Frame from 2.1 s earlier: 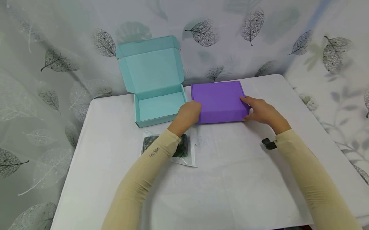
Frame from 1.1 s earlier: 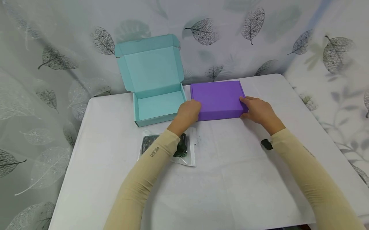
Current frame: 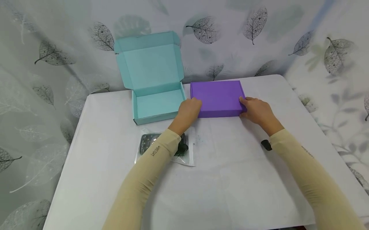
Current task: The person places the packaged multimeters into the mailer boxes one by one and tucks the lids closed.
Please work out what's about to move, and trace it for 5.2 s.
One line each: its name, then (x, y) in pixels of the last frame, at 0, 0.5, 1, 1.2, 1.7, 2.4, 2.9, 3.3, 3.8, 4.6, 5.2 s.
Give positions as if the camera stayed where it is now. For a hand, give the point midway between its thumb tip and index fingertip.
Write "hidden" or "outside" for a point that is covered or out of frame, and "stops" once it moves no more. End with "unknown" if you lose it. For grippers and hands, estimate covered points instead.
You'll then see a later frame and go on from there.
multimeter in clear plastic bag: (177, 149) (177, 149) (177, 149) (177, 149) (177, 149) (177, 149) (153, 148) (161, 146) (164, 145) (152, 105) (152, 93)
left hand: (198, 109) (197, 111) (198, 110) (196, 111) (180, 101) (152, 123) (146, 141) (152, 140) (152, 134) (142, 103) (139, 92)
right hand: (242, 107) (242, 107) (242, 107) (243, 107) (231, 102) (192, 127) (181, 140) (181, 141) (183, 141) (181, 98) (176, 86)

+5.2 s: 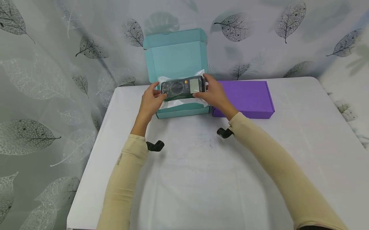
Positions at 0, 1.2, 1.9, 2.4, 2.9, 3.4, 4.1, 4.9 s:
teal mailer box: (179, 74) (179, 74) (179, 74) (179, 74) (179, 74) (179, 74) (180, 84) (180, 84)
multimeter in clear plastic bag: (182, 88) (181, 97) (182, 98) stops
left hand: (164, 87) (172, 95) (174, 99) (174, 100) (174, 101) (165, 86) (156, 77) (154, 80)
right hand: (200, 84) (193, 97) (194, 98) (194, 99) (194, 97) (200, 81) (211, 70) (210, 70)

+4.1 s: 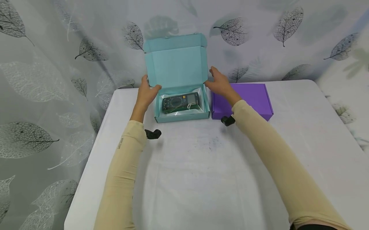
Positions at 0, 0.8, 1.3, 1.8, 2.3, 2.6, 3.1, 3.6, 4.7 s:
teal mailer box: (180, 86) (179, 86) (179, 87) (179, 89) (180, 91) stops
left hand: (155, 80) (154, 83) (156, 84) (155, 84) (153, 86) (153, 86) (155, 90) (149, 85) (143, 77)
right hand: (210, 73) (209, 73) (207, 72) (208, 75) (207, 77) (207, 78) (208, 80) (211, 80) (208, 71)

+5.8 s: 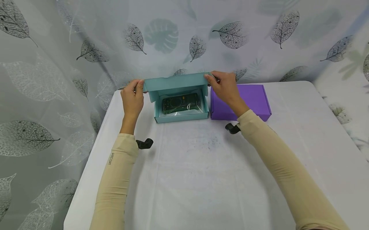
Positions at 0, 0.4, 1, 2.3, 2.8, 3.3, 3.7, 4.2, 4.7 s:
teal mailer box: (180, 95) (180, 96) (180, 98) (180, 102) stops
left hand: (145, 81) (145, 83) (146, 87) (148, 96) (149, 99) (150, 102) (150, 104) (151, 106) (152, 107)
right hand: (210, 80) (211, 82) (212, 86) (213, 96) (211, 99) (210, 101) (209, 102) stops

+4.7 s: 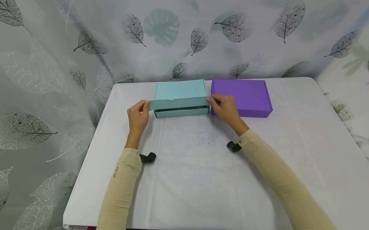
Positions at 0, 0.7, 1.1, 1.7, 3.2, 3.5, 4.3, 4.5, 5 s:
left hand: (151, 102) (152, 105) (152, 106) (153, 108) (155, 114) (155, 117) stops
right hand: (209, 100) (209, 102) (209, 105) (210, 108) (209, 110) (209, 112) (208, 116) stops

